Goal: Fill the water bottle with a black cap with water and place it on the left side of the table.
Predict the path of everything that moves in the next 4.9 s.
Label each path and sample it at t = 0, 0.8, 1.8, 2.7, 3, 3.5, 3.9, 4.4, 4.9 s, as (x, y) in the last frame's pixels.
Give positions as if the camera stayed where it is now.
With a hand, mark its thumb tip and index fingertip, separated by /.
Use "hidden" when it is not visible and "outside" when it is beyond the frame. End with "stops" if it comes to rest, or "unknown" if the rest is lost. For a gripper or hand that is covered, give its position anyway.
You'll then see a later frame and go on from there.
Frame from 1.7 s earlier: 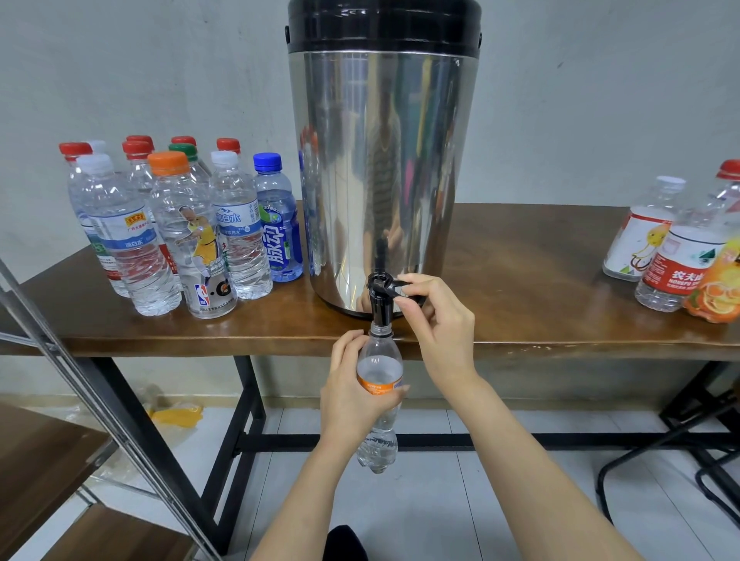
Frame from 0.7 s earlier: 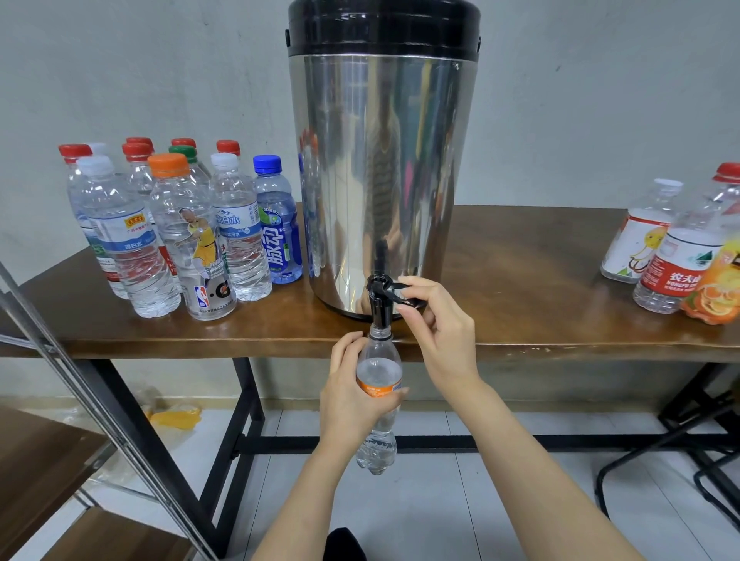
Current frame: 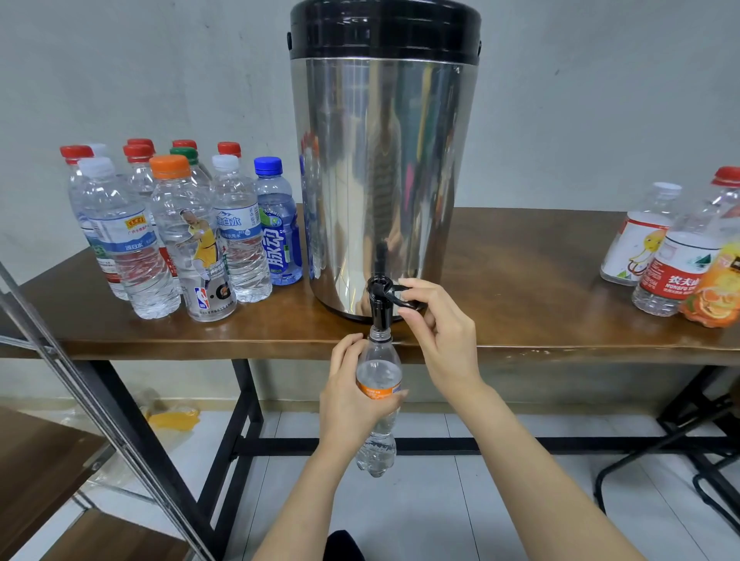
clear bottle with orange label: (378, 403) (377, 401) (376, 400) (334, 425) (320, 420) (290, 412) (264, 404) (261, 399) (253, 399)
black bottle cap: hidden hidden hidden (425, 297) (328, 321) (297, 316) (264, 310) (281, 320) (249, 305)
black dispenser tap lever: (404, 297) (400, 298) (380, 265) stops
left hand: (410, 393)/(377, 343) (410, 393)/(379, 344) (411, 396)/(379, 345) (370, 419)/(338, 358) (361, 415)/(322, 347) (336, 412)/(300, 341) (313, 401)/(274, 329) (312, 403)/(276, 334) (297, 387)/(257, 323)
right hand: (404, 305)/(404, 296) (409, 309)/(401, 297) (371, 254)/(370, 259) (417, 304)/(408, 289) (332, 330)/(315, 311) (279, 328)/(299, 312) (263, 321)/(259, 303) (259, 301)/(278, 306) (261, 302)/(274, 300)

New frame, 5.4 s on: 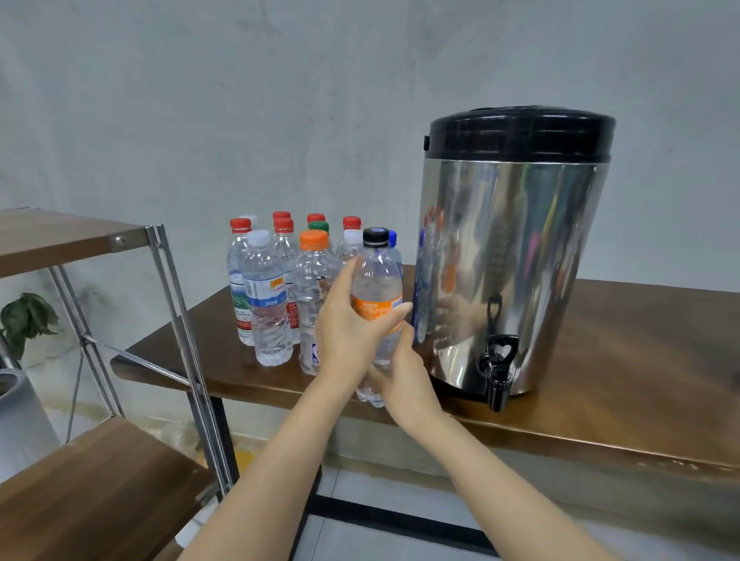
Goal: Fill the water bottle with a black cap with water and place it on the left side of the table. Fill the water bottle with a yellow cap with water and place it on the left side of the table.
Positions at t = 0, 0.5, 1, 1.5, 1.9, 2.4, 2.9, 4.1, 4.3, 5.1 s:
clear bottle with orange label: (376, 320) (373, 300) (366, 292) (363, 289) (370, 297) stops
black bottle cap: (376, 236) (374, 234) (367, 229) stops
juice bottle with yellow-orange label: outside outside outside outside outside outside outside outside outside (589, 460)
yellow bottle cap: hidden hidden hidden hidden hidden outside outside outside outside (660, 384)
left hand: (409, 304)/(357, 254) (338, 328)/(246, 306) (339, 325)/(251, 301) (341, 322)/(255, 298) (321, 343)/(314, 332) (569, 347)/(592, 352) (717, 395)/(721, 400) outside outside (624, 480)/(569, 403)
right hand: (358, 363)/(390, 317) (329, 363)/(399, 308) (324, 347)/(390, 299) (326, 341)/(392, 298) (360, 356)/(370, 330) (599, 364)/(588, 355) outside outside outside (649, 358)/(674, 395)

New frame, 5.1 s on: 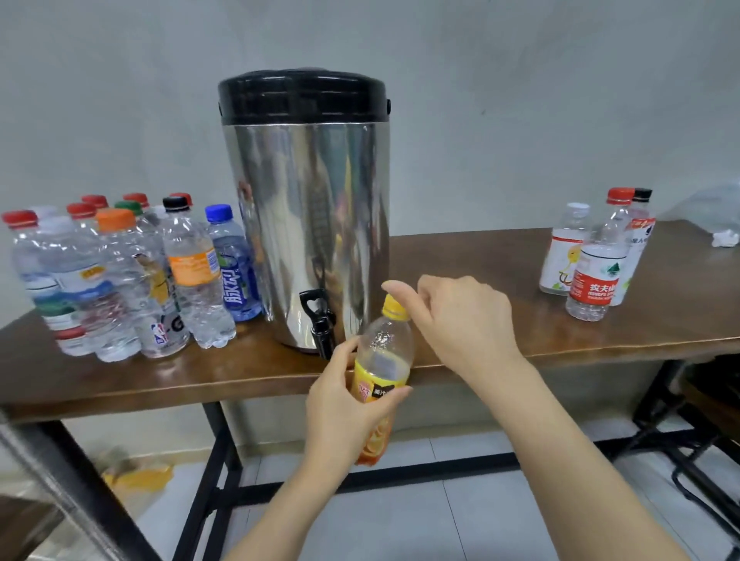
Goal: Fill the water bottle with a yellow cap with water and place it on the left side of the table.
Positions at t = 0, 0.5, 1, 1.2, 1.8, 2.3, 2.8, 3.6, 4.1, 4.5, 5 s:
juice bottle with yellow-orange label: (379, 383) (344, 404) (344, 430) (347, 446) (321, 441) (325, 431) (331, 426) stops
yellow bottle cap: (397, 307) (368, 335) (363, 357) (362, 355) (406, 346) stops
black dispenser tap lever: (314, 303) (314, 303) (314, 303) (314, 303) (314, 303) (314, 304) (315, 304) (325, 333) (336, 329) stops
left hand: (411, 391)/(372, 340) (373, 418)/(343, 360) (373, 440)/(346, 384) (370, 456)/(347, 404) (348, 437)/(313, 397) (351, 424)/(301, 373) (358, 416)/(319, 371) (353, 420)/(319, 367) (354, 422)/(325, 370) stops
right hand: (392, 288)/(434, 314) (362, 339)/(372, 345) (365, 363)/(354, 352) (369, 364)/(352, 354) (392, 345)/(401, 331) (317, 298)/(316, 282) (302, 306)/(305, 300) (301, 344)/(320, 342) (331, 336)/(336, 333) (335, 332)/(339, 327) (335, 333)/(339, 325)

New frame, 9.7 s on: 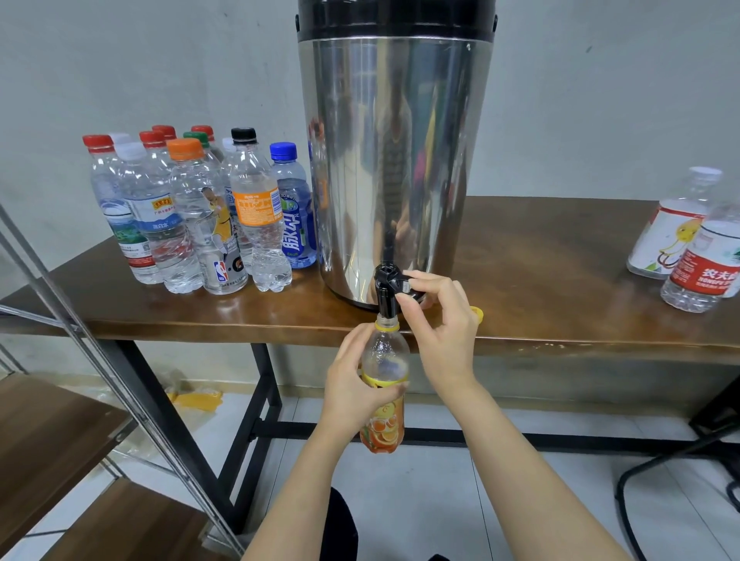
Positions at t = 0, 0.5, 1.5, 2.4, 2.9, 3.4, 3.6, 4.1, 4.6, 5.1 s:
black dispenser tap lever: (407, 286) (408, 286) (404, 283) (406, 285) (409, 286) (409, 286) (410, 286) (409, 286) (409, 286) (383, 257)
right hand: (404, 292)/(408, 284) (405, 288)/(409, 283) (407, 290)/(413, 287) (405, 290)/(406, 285) (406, 290)/(408, 285) (405, 290)/(406, 283) (405, 290)/(408, 283) (406, 291)/(408, 284) (405, 291)/(410, 282) (364, 241)/(376, 247)

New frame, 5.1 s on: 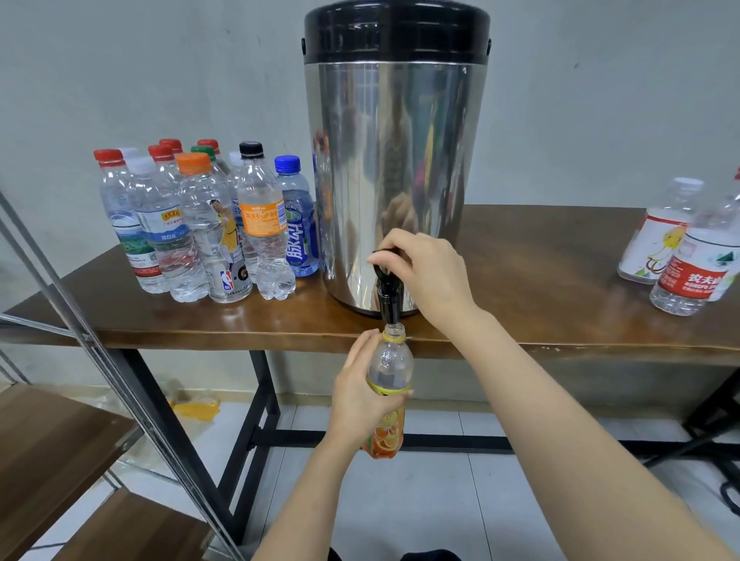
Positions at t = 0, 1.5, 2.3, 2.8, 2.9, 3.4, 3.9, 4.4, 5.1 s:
juice bottle with yellow-orange label: (388, 391) (326, 432) (313, 428) (319, 430) (320, 429) (307, 423) (300, 411) (289, 409) (181, 297)
yellow bottle cap: hidden (328, 348) (318, 342) (326, 344) (324, 343) (306, 335) (308, 320) (300, 323) (148, 215)
left hand: (411, 394)/(388, 331) (361, 429)/(319, 358) (347, 428)/(310, 355) (350, 433)/(321, 360) (351, 431)/(320, 354) (338, 422)/(305, 346) (337, 411)/(299, 332) (325, 412)/(290, 334) (217, 287)/(142, 234)
right hand: (369, 249)/(380, 255) (323, 358)/(305, 340) (324, 351)/(293, 337) (321, 359)/(314, 340) (298, 360)/(333, 338) (290, 343)/(290, 320) (269, 327)/(302, 321) (270, 336)/(287, 320) (254, 293)/(280, 250)

